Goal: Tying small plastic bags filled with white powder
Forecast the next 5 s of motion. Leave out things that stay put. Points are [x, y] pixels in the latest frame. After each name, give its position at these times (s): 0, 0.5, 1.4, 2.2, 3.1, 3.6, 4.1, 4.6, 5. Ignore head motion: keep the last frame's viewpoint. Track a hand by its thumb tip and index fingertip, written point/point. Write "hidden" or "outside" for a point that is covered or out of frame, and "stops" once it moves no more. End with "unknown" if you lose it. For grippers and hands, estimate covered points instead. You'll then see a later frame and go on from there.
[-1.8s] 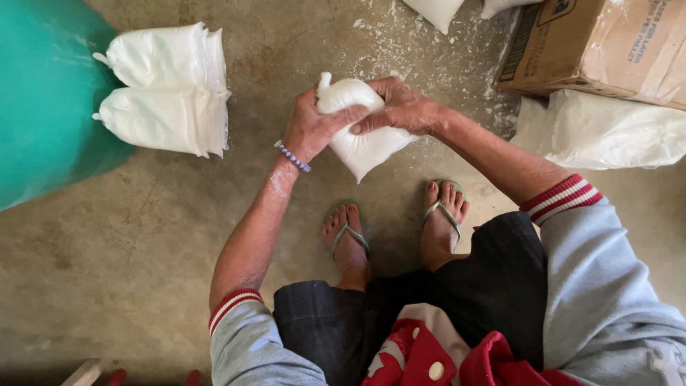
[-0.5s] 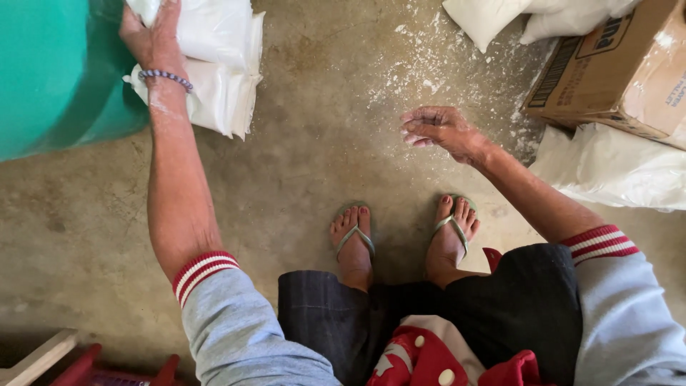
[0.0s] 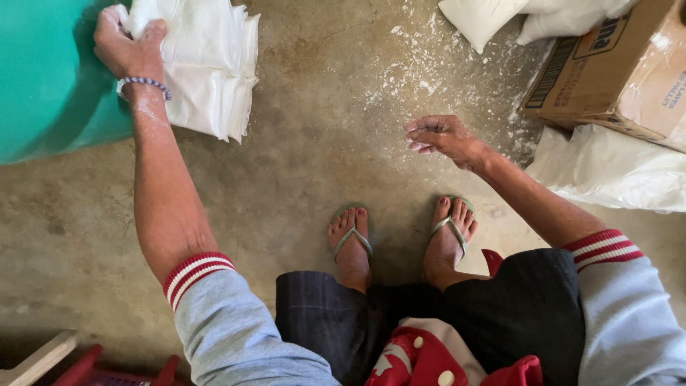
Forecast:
left hand: [161, 22]/[127, 34] [242, 14]/outside [162, 119]/[167, 116] [154, 93]/[127, 111] [251, 74]/[179, 27] [247, 62]/[159, 24] [254, 70]/[174, 24] [269, 64]/[200, 18] [291, 38]/outside
right hand: [411, 135]/[407, 132] [409, 135]/[406, 132] [405, 140]/[406, 137] [414, 140]/[415, 136] [417, 142]/[413, 138] [421, 142]/[416, 139] [440, 140]/[435, 134] [496, 147]/[489, 136] [601, 200]/[578, 202]

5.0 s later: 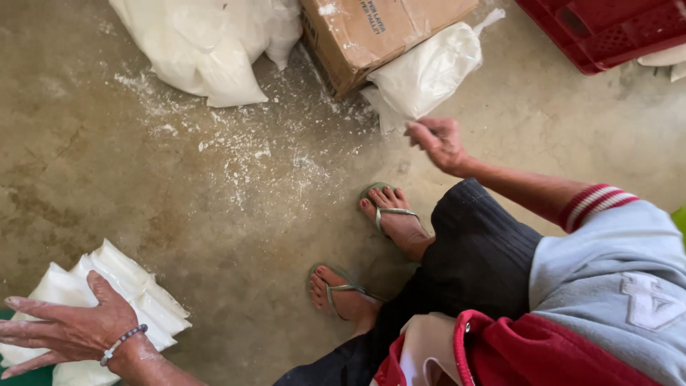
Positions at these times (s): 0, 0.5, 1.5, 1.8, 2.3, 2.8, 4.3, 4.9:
small plastic bag of white powder: [429, 71] [426, 72] [302, 142] [263, 149] [260, 154] [260, 165] [261, 172] [260, 172]
left hand: [94, 272]/[9, 303] [96, 258]/[27, 266] [191, 215]/[184, 203] [241, 199]/[220, 178] [262, 162]/[245, 154] [245, 166]/[250, 169] [230, 184]/[233, 172] [223, 179]/[223, 189]
right hand: [410, 124]/[405, 136] [484, 31]/[470, 47] [299, 122]/[299, 123] [245, 158]/[250, 160] [249, 163]/[247, 160] [237, 172]/[202, 176] [230, 177]/[211, 175] [227, 169]/[235, 174]

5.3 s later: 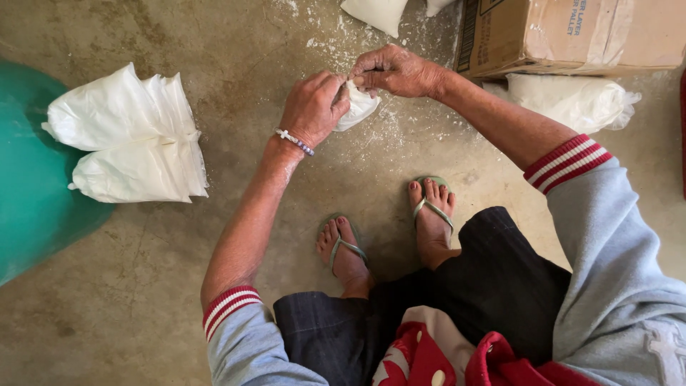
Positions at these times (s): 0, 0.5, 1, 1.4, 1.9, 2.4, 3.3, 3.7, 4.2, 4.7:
left hand: [346, 88]/[343, 86] [350, 96]/[341, 93] [337, 85]/[340, 94] [334, 86]/[341, 97] [342, 95]/[342, 101] [345, 103]/[342, 107] [345, 96]/[341, 100] [344, 97]/[340, 108] [354, 111]/[339, 111] [346, 91]/[343, 99]
right hand: [353, 83]/[357, 90] [353, 85]/[355, 95] [350, 80]/[355, 86] [345, 87]/[356, 92] [359, 82]/[352, 93] [354, 91]/[357, 96] [356, 99]/[369, 104] [351, 101]/[364, 106] [357, 103]/[373, 109] [352, 86]/[364, 102]

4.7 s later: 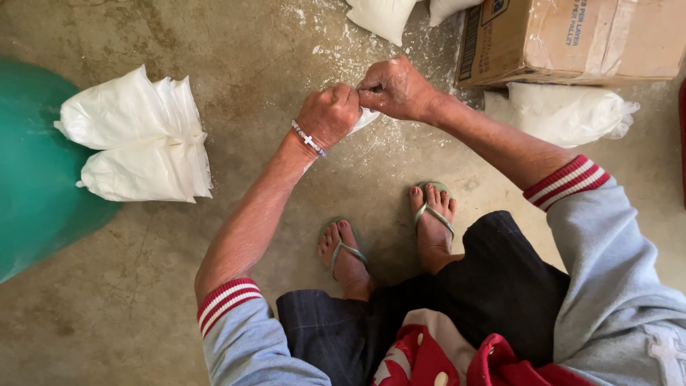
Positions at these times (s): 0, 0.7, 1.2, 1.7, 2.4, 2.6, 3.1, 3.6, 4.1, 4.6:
small plastic bag of white powder: [364, 116] [361, 114] [364, 121] [355, 118] [356, 115] [350, 110] [350, 116] [358, 107] [345, 100] [345, 95]
left hand: [351, 94]/[348, 102] [353, 97]/[354, 84] [342, 105]/[349, 117] [348, 106]/[344, 111] [345, 99]/[349, 100] [343, 88]/[343, 89] [347, 90]/[357, 93] [357, 103]/[351, 98] [340, 90]/[325, 97] [343, 81]/[338, 96]
right hand: [356, 89]/[369, 105] [363, 92]/[364, 105] [370, 100]/[376, 114] [357, 102]/[359, 103] [361, 92]/[359, 101] [358, 96]/[348, 88] [348, 114]/[344, 108] [349, 88]/[350, 86] [360, 63]/[361, 86] [340, 81]/[348, 70]

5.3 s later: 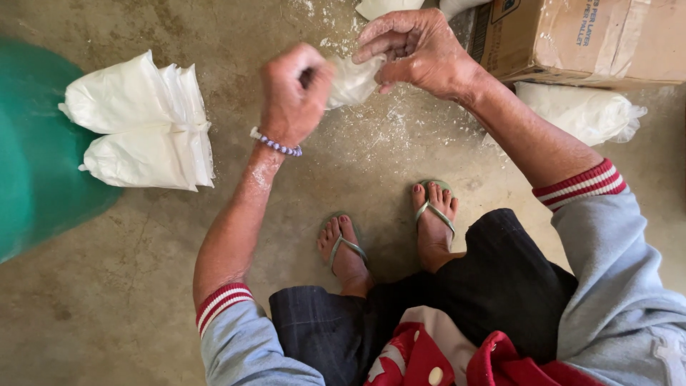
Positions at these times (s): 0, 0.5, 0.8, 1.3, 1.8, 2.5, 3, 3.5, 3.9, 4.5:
small plastic bag of white powder: [349, 84] [345, 85] [349, 83] [334, 74] [346, 81] [353, 83] [337, 82] [325, 88] [331, 99] [341, 74]
left hand: [328, 59]/[328, 73] [319, 66]/[315, 81] [315, 64]/[317, 74] [373, 84]/[357, 63] [350, 84]/[342, 81] [365, 74]/[364, 64] [344, 63]/[344, 57] [387, 113]/[422, 87] [322, 105]/[316, 115] [320, 116]/[321, 131]
right hand: [373, 80]/[359, 47] [379, 75]/[370, 69] [378, 71]/[381, 60] [344, 75]/[346, 54] [362, 113]/[351, 46] [333, 108]/[330, 91] [318, 96]/[318, 85] [314, 87]/[319, 80] [323, 97]/[319, 90] [335, 69]/[335, 66]

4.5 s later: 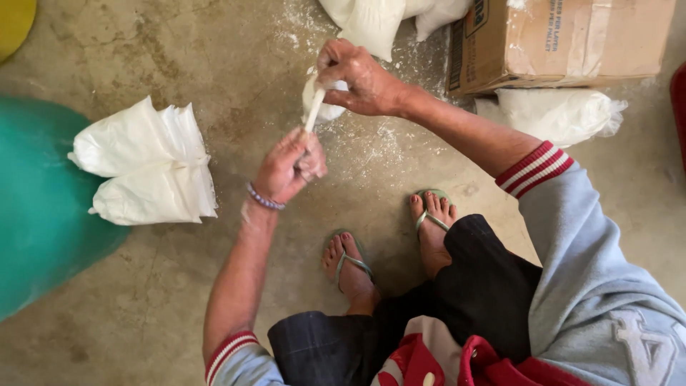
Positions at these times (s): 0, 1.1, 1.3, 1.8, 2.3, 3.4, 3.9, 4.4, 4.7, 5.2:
small plastic bag of white powder: [324, 99] [322, 119] [320, 117] [337, 115] [329, 115] [327, 119] [328, 121] [333, 121] [330, 142] [333, 151]
left hand: [307, 139]/[309, 153] [305, 95]/[308, 88] [309, 100]/[309, 93] [328, 106]/[334, 104] [327, 115]/[325, 108] [326, 123]/[324, 121] [326, 130]/[330, 130] [321, 129]/[320, 130] [317, 141]/[313, 143] [303, 147]/[305, 153]
right hand: [318, 94]/[318, 92] [316, 88]/[311, 89] [320, 98]/[318, 102] [334, 105]/[327, 106] [329, 109]/[328, 119] [332, 115]/[334, 121] [331, 128]/[328, 127] [322, 141]/[318, 115] [321, 148]/[314, 138] [320, 156]/[323, 150]

